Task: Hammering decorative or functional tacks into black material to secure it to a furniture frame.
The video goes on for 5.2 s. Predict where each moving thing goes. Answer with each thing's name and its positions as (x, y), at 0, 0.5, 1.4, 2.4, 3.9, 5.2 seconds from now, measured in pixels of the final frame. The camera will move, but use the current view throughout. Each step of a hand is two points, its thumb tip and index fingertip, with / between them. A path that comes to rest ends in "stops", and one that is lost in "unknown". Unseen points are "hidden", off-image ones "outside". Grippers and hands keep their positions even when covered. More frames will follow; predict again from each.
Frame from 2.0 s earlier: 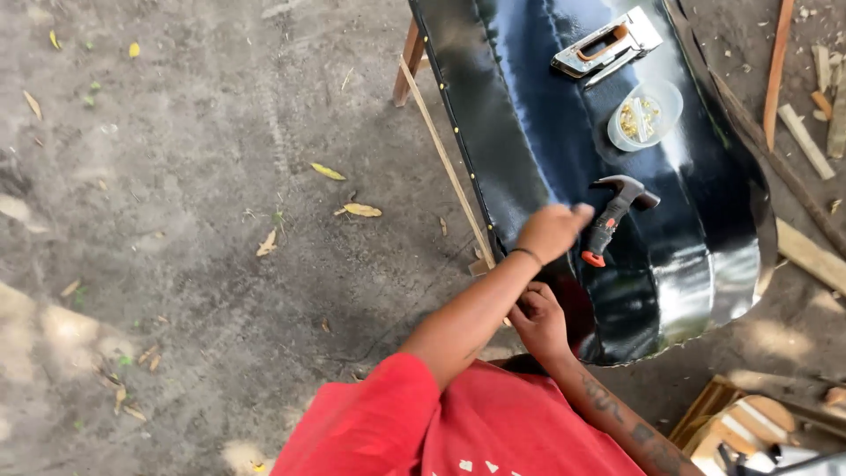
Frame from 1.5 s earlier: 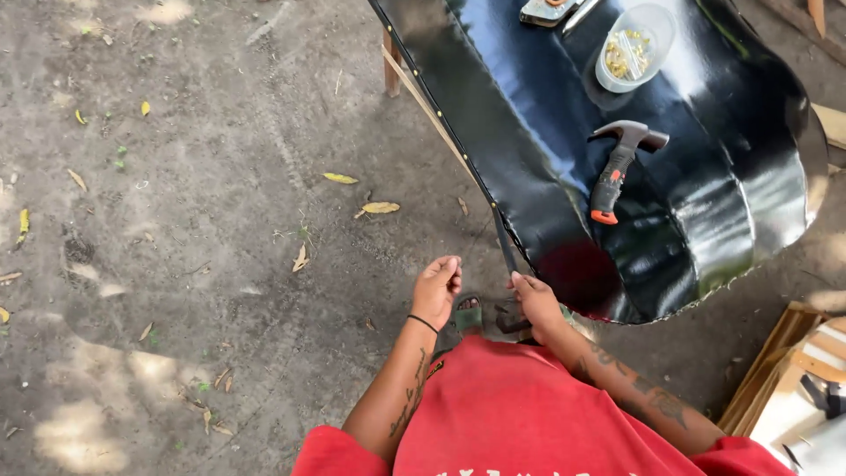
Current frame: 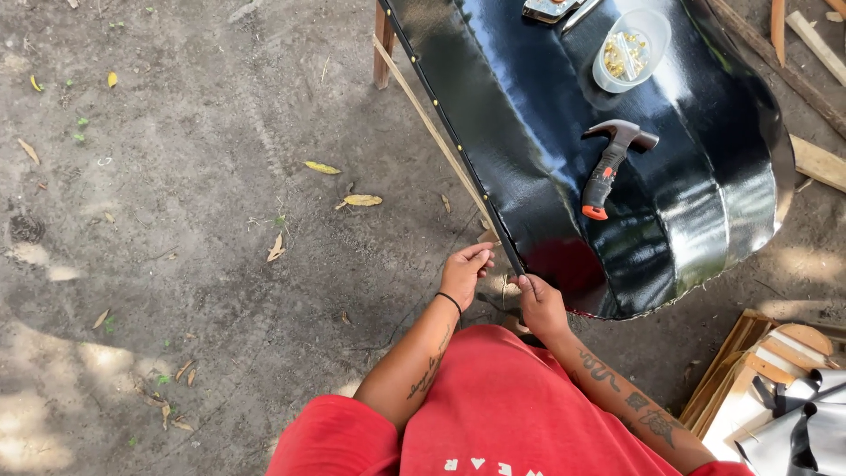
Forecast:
claw hammer with black and orange handle: (609, 165) (609, 165) (609, 165) (609, 165) (498, 293) (499, 283)
black trim strip: (510, 257) (513, 262) (514, 264) (526, 277) (533, 285) (541, 291)
left hand: (489, 252)/(492, 245) (505, 250)/(503, 249) (506, 247)/(504, 248) (514, 246)/(511, 252) (530, 312)/(520, 308) (524, 306)/(515, 304)
right hand: (523, 277)/(513, 277) (519, 277)/(509, 280) (519, 281)/(507, 289) (536, 301)/(535, 319) (540, 306)/(549, 322) (548, 315)/(556, 328)

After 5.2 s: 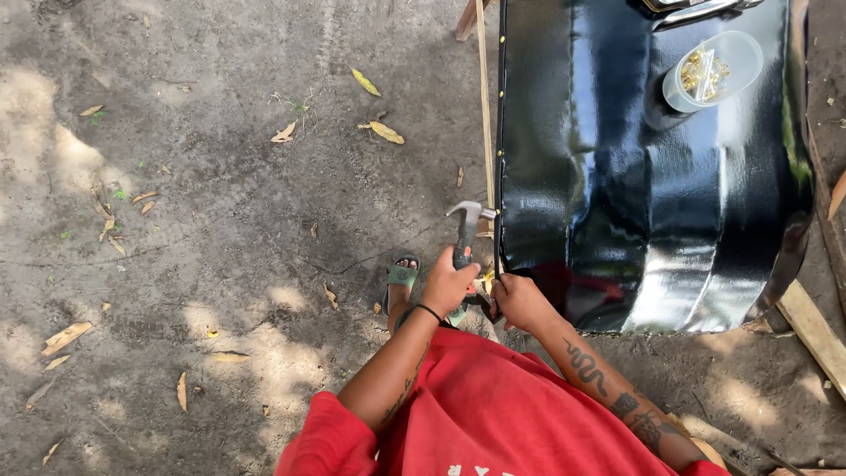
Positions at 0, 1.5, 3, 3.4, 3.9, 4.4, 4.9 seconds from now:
claw hammer with black and orange handle: (465, 242) (509, 238) (619, 217) stops
black trim strip: (498, 262) (528, 336) (492, 253) (499, 276) (499, 281) stops
left hand: (477, 266)/(468, 263) (525, 263)/(518, 264) (426, 273)/(434, 268) (477, 254)/(482, 258) (497, 276)/(497, 271) stops
right hand: (493, 286)/(494, 302) (555, 384)/(551, 389) (495, 264)/(478, 276) (501, 282)/(488, 299) (502, 289)/(491, 306) (497, 290)/(489, 307) (496, 294)/(491, 311)

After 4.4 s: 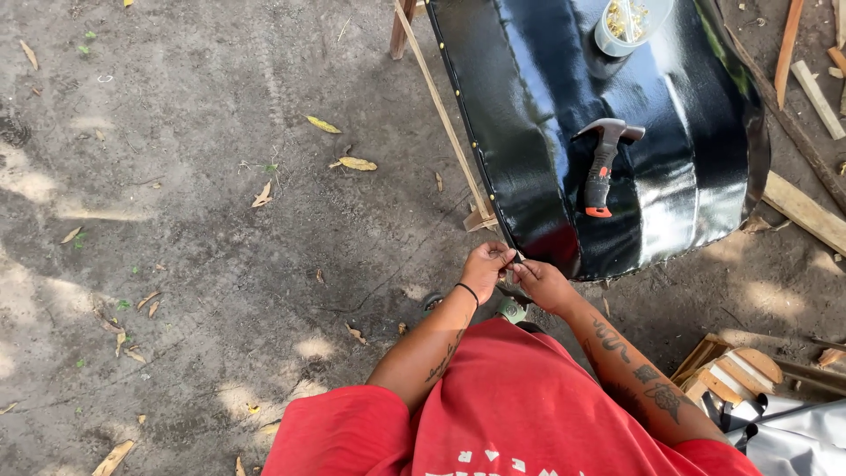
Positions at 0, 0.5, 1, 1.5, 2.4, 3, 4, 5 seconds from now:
claw hammer with black and orange handle: (603, 164) (603, 164) (603, 164) (615, 157) (505, 281) (466, 302) (511, 285) (609, 204)
black trim strip: (514, 257) (514, 260) (517, 260) (510, 241) (528, 265) (545, 276) (552, 281) (539, 267)
left hand: (515, 251)/(509, 250) (513, 253)/(510, 253) (493, 242)/(498, 247) (647, 177)/(602, 179) (517, 286)/(523, 293) (484, 306)/(488, 302) (531, 291)/(535, 298) (636, 220)/(621, 232)
right hand: (515, 265)/(514, 283) (516, 268)/(518, 286) (524, 270)/(527, 290) (533, 282)/(538, 286) (530, 275)/(536, 284) (556, 293)/(569, 298) (565, 298)/(578, 308) (561, 324)/(558, 313)

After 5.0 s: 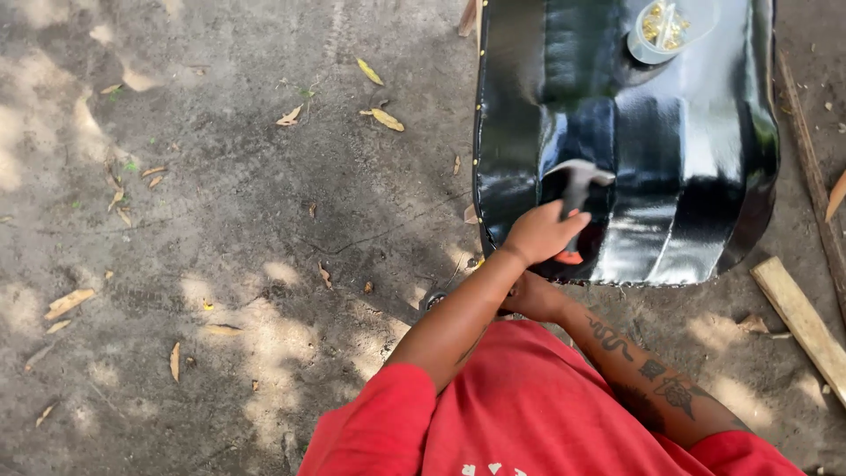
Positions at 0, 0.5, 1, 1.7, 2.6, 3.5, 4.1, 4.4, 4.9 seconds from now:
claw hammer with black and orange handle: (575, 204) (596, 200) (596, 200) (596, 200) (596, 200) (599, 188) (499, 322) (519, 305) (504, 334)
black trim strip: (489, 245) (499, 262) (505, 267) (512, 278) (522, 286) (499, 258) (533, 285) (543, 286) (568, 301)
left hand: (586, 217)/(572, 230) (437, 246)/(442, 233) (459, 259)/(461, 260) (506, 279)/(505, 276) (517, 276)/(514, 276) (622, 210)/(578, 205) (522, 322)/(518, 329) (533, 307)/(534, 314) (516, 329)/(522, 331)
right hand: (486, 304)/(490, 295) (511, 270)/(506, 282) (507, 280)/(506, 284) (522, 286)/(521, 298) (529, 294)/(537, 306) (539, 297)/(554, 302) (537, 292)/(554, 301) (548, 294)/(555, 307) (585, 310)/(586, 321)

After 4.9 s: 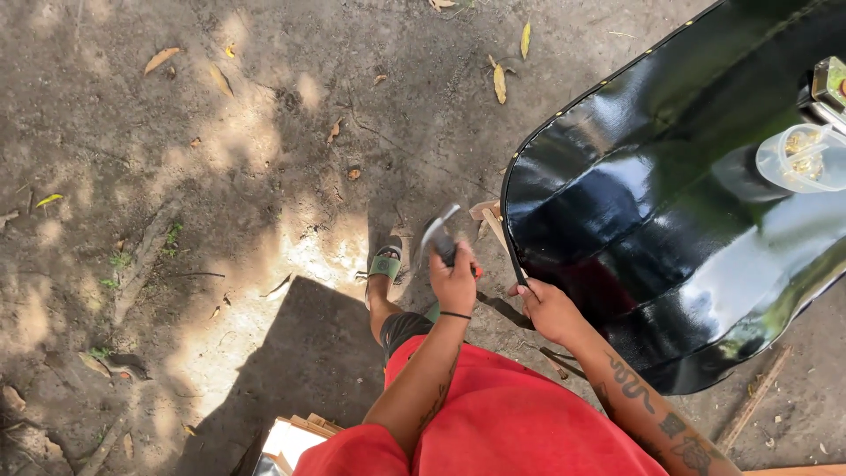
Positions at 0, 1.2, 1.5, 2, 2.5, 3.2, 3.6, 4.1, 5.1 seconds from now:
claw hammer with black and orange handle: (444, 246) (468, 251) (479, 247) (654, 248) (656, 261) stops
black trim strip: (518, 270) (522, 268) (523, 268) (511, 252) (512, 273) (533, 283) (534, 290) (533, 295) (550, 314)
left hand: (462, 241)/(465, 248) (483, 249)/(487, 259) (494, 254)/(492, 263) (680, 262)/(632, 267) (487, 250)/(488, 226) (473, 298)/(480, 292) (512, 282)/(511, 279) (525, 283)/(522, 282) (526, 280)/(521, 283)
right hand: (524, 288)/(513, 300) (525, 285)/(528, 313) (525, 287)/(528, 310) (522, 293)/(518, 296) (523, 289)/(511, 286) (544, 297)/(533, 315) (544, 302)/(534, 316) (537, 309)/(531, 322) (557, 334)/(551, 350)

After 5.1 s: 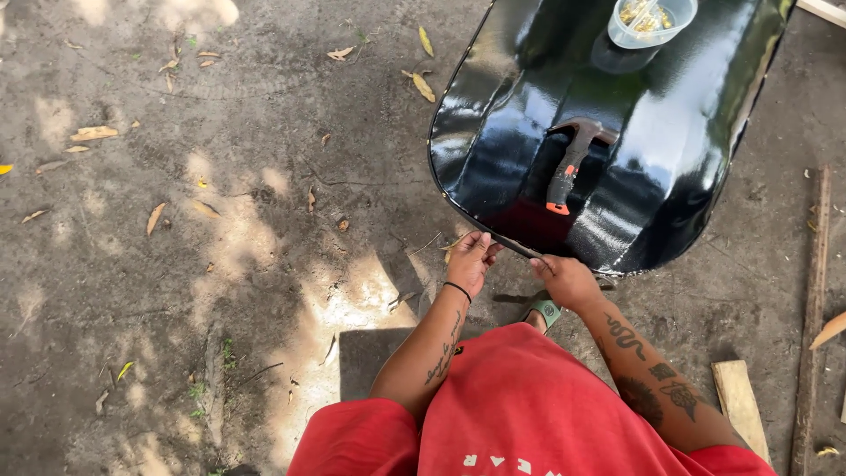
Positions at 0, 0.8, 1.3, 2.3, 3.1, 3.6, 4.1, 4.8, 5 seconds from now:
claw hammer with black and orange handle: (570, 164) (595, 182) (454, 296) (495, 278) (496, 268) (563, 151) (597, 171) hidden hidden
black trim strip: (521, 249) (497, 237) (527, 249) (531, 250) (553, 258) (617, 277) (641, 310) (724, 272) (731, 265)
left hand: (489, 232)/(488, 236) (616, 178)/(607, 201) (480, 285)/(481, 290) (514, 272)/(512, 276) (517, 264)/(514, 267) (576, 180)/(545, 158) (662, 61)/(663, 51) (681, 11)/(681, 21) (672, 16)/(671, 33)
right hand: (531, 260)/(537, 277) (540, 264)/(544, 276) (539, 264)/(557, 281) (547, 261)/(557, 277) (577, 282)/(572, 287) (683, 298)/(678, 309) (720, 327)/(715, 327) (745, 255)/(741, 261) (749, 250)/(746, 254)

